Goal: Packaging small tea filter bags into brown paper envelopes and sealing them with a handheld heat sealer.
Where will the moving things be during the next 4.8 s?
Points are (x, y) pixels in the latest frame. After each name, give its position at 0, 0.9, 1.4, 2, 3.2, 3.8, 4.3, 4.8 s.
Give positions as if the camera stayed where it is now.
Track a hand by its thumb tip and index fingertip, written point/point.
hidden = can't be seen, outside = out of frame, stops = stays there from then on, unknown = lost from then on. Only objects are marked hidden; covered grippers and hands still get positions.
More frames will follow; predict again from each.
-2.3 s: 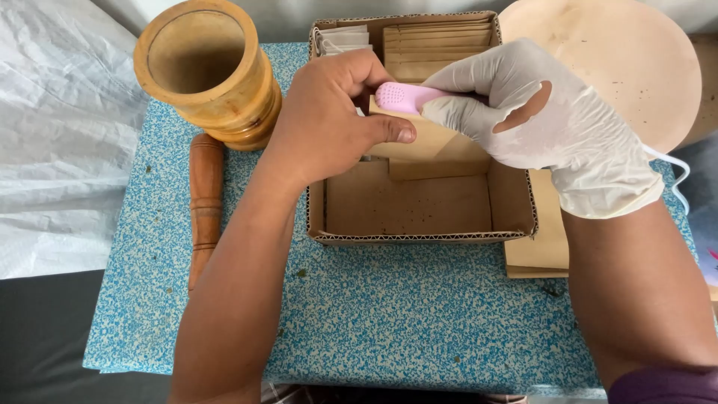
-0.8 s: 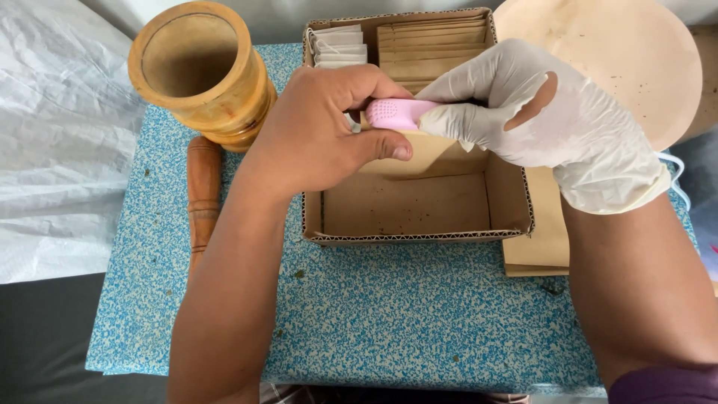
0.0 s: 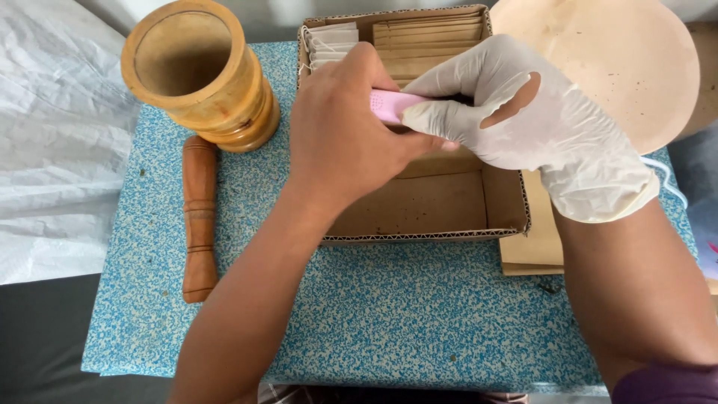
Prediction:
pink handheld heat sealer: (402, 107) (414, 111) (439, 103) (451, 90) (427, 99) (422, 100) (423, 104) (429, 95)
left hand: (460, 148)/(378, 96) (393, 167)/(403, 88) (408, 146)/(410, 84) (403, 146)/(406, 84) (407, 125)/(400, 100) (417, 134)/(404, 104) (408, 143)/(398, 105) (406, 150)/(403, 99)
right hand: (390, 106)/(393, 125) (416, 117)/(405, 112) (433, 111)/(428, 104) (435, 103)/(429, 83) (413, 102)/(421, 110) (433, 102)/(415, 99) (408, 107)/(417, 114) (422, 102)/(415, 98)

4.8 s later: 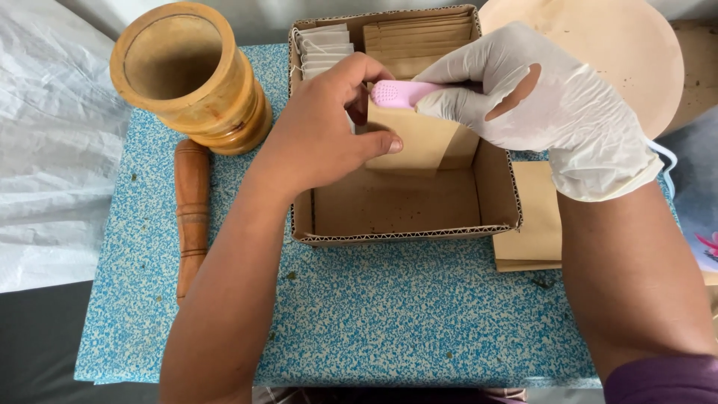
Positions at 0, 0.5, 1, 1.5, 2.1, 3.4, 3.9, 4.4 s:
pink handheld heat sealer: (417, 93) (422, 106) (418, 104) (412, 107) (431, 97) (637, 98) (699, 200) outside
left hand: (396, 148)/(392, 97) (399, 137)/(387, 102) (402, 140)/(391, 103) (398, 143)/(391, 110) (386, 152)/(376, 95) (538, 107)/(583, 55) (614, 189)/(608, 197) (582, 174)/(629, 142)
right hand: (410, 100)/(404, 96) (425, 117)/(410, 101) (421, 118)/(419, 107) (414, 117)/(412, 110) (428, 113)/(415, 89) (563, 111)/(572, 88) (622, 220)/(658, 204) (628, 186)/(693, 187)

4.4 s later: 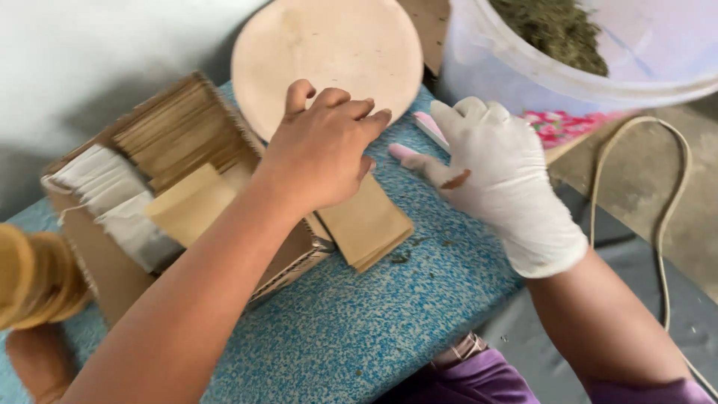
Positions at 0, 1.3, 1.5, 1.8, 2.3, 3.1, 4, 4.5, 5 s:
pink handheld heat sealer: (427, 135) (302, 234) stops
brown paper envelope: (193, 206) (206, 242) (189, 233) (163, 224) (179, 244) (197, 237) (193, 236) (183, 236) (165, 250)
left hand: (366, 159)/(383, 115) (165, 247)/(102, 189) (150, 244)/(107, 204) (142, 243)/(80, 202) (161, 242)/(141, 212) (192, 239)/(162, 233) (213, 242)/(145, 207) (187, 241)/(152, 207) (161, 247)/(130, 227)
right hand: (397, 152)/(442, 126) (200, 208)/(137, 182) (202, 211)/(138, 175) (173, 206)/(123, 169) (210, 197)/(158, 171) (245, 205)/(197, 191) (249, 200)/(172, 153) (249, 205)/(207, 166) (225, 224)/(174, 181)

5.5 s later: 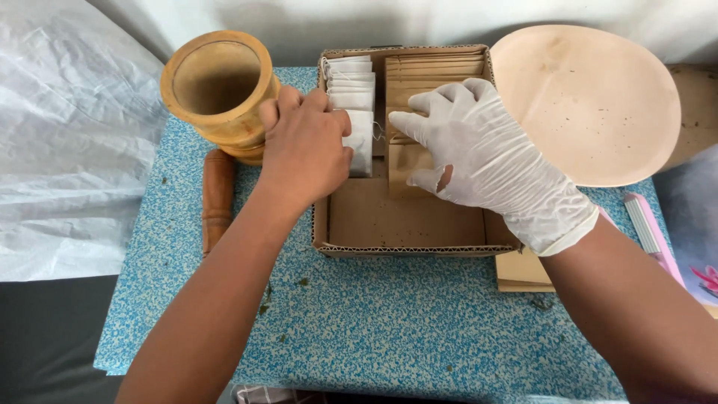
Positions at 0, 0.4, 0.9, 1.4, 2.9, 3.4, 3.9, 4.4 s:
white tea filter bag: (358, 144) (358, 144) (358, 144) (363, 141) (437, 170) stops
left hand: (341, 148)/(344, 141) (323, 140)/(331, 143) (324, 134)/(335, 123) (332, 131)/(340, 136) (411, 158)/(418, 154) (407, 159)/(413, 152) (412, 161)/(410, 148) (422, 165)/(419, 148)
right hand: (417, 174)/(402, 123) (406, 165)/(396, 110) (400, 147)/(371, 104) (389, 151)/(386, 118) (449, 157)/(431, 106) (453, 158)/(433, 109) (455, 156)/(439, 111) (454, 157)/(441, 117)

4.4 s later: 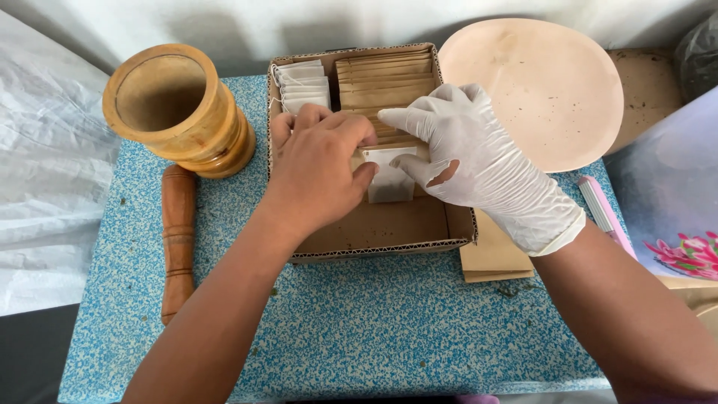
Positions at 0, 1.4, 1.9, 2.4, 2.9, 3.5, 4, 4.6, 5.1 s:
pink handheld heat sealer: (607, 217) (612, 233) (574, 179) (396, 147) (406, 140) (409, 146) (403, 142) (400, 149) (394, 161)
white tea filter bag: (389, 175) (392, 175) (392, 175) (392, 175) (394, 180) (374, 178) (362, 170) (374, 169) (376, 175)
left hand: (374, 167)/(368, 151) (567, 225)/(636, 193) (502, 189)/(534, 142) (351, 177)/(339, 154) (376, 162)/(358, 161) (355, 156)/(353, 161) (337, 152)/(319, 140) (351, 159)/(325, 131) (348, 164)/(328, 140)
right hand: (405, 157)/(388, 118) (588, 231)/(609, 214) (532, 198)/(549, 139) (415, 163)/(400, 110) (410, 150)/(407, 100) (416, 156)/(405, 113) (411, 150)/(402, 110) (411, 150)/(400, 120) (403, 167)/(387, 131)

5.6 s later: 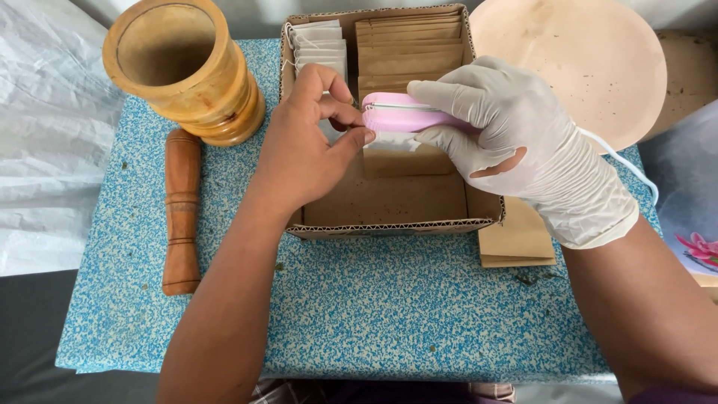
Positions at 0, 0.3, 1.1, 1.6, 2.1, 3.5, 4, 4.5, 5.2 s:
pink handheld heat sealer: (417, 116) (415, 116) (405, 110) stops
white tea filter bag: (393, 139) (394, 144) (375, 142) (374, 141) (375, 145) stops
left hand: (368, 132)/(341, 105) (369, 136)/(348, 102) (373, 124)/(358, 109) (371, 120)/(354, 100) stops
right hand: (429, 121)/(414, 89) (423, 119)/(409, 91) (396, 132)/(394, 53) (381, 132)/(384, 48) (388, 131)/(386, 53) (391, 128)/(384, 65) (389, 132)/(383, 64) (396, 133)/(384, 67) (400, 137)/(385, 69)

